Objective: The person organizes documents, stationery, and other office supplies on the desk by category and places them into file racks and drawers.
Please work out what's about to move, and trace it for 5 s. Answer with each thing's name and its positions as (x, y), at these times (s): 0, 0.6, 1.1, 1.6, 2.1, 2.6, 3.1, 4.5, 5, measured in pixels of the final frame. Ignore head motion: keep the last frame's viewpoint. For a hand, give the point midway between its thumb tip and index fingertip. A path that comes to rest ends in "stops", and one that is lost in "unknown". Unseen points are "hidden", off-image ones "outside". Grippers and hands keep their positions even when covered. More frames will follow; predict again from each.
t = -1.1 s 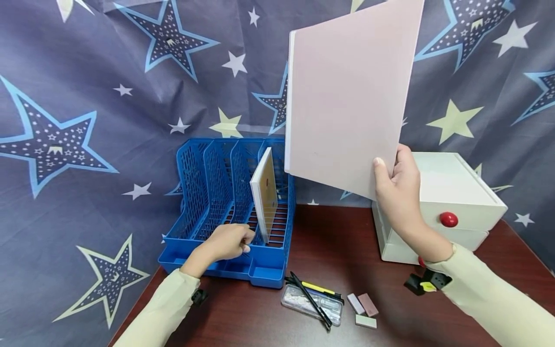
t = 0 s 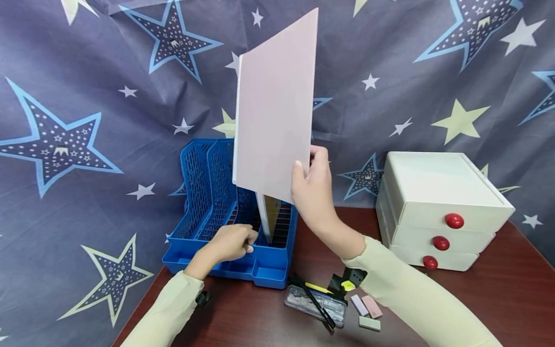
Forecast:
pink folder: (275, 114) (274, 116) (260, 118) (258, 128) (243, 136) (252, 141) (254, 149) (245, 167) (249, 171)
right hand: (293, 155) (286, 160) (268, 161) (263, 174) (252, 188) (250, 200) (248, 206) (238, 211) (241, 208)

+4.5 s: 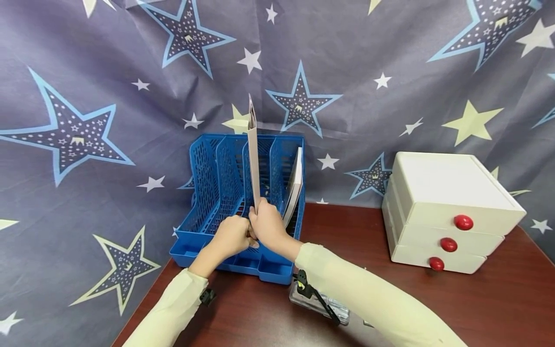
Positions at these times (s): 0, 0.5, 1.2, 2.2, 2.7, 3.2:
pink folder: (253, 162) (258, 165) (261, 177) (263, 176) (263, 177) (262, 184)
right hand: (246, 205) (249, 202) (254, 197) (257, 202) (255, 203) (287, 190)

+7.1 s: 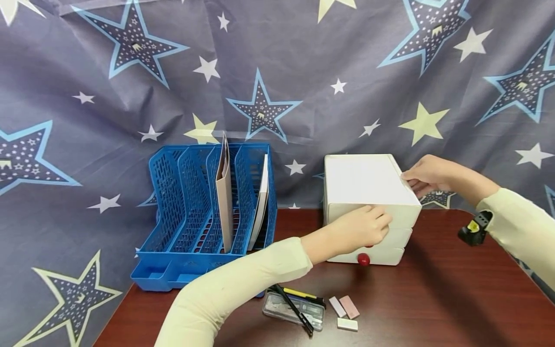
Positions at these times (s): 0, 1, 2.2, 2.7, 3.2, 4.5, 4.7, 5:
white drawer with red knob: (397, 216) (390, 216) (389, 216) (391, 216) (389, 217) (371, 227) (373, 232) (375, 235)
left hand: (371, 225) (365, 225) (368, 224) (370, 223) (364, 221) (379, 257) (381, 266) (383, 273)
right hand: (394, 180) (384, 184) stops

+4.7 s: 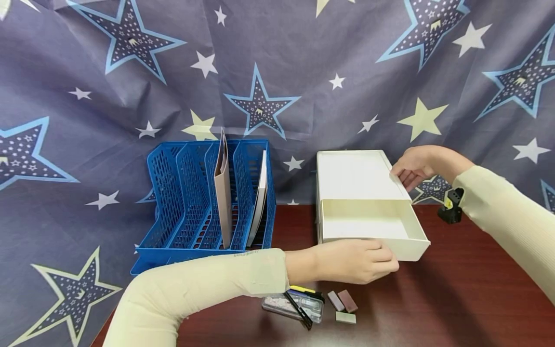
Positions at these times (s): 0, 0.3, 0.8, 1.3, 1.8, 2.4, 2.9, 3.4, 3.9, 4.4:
left hand: (378, 261) (380, 268) (382, 275) (382, 277) (382, 276) (382, 277) (371, 283) (362, 318) (351, 317) (343, 315)

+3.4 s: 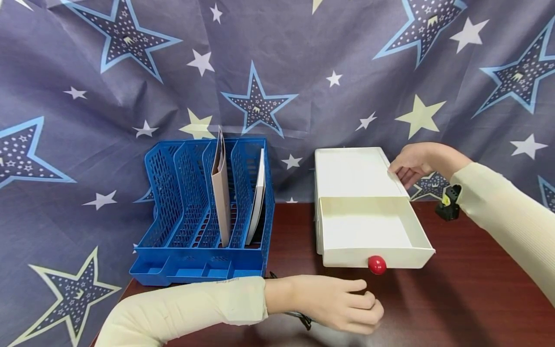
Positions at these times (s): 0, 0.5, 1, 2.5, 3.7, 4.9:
left hand: (360, 314) (349, 314) (342, 312) (342, 321) (341, 317) (352, 319)

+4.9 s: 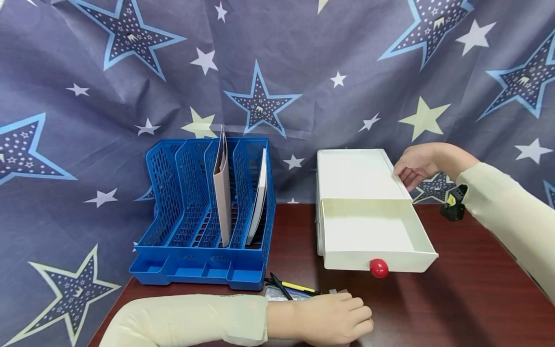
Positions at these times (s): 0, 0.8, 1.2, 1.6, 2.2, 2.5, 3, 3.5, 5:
left hand: (352, 323) (362, 289) (363, 239) (363, 216) (370, 211) (371, 207) (371, 202) (373, 202) (378, 215)

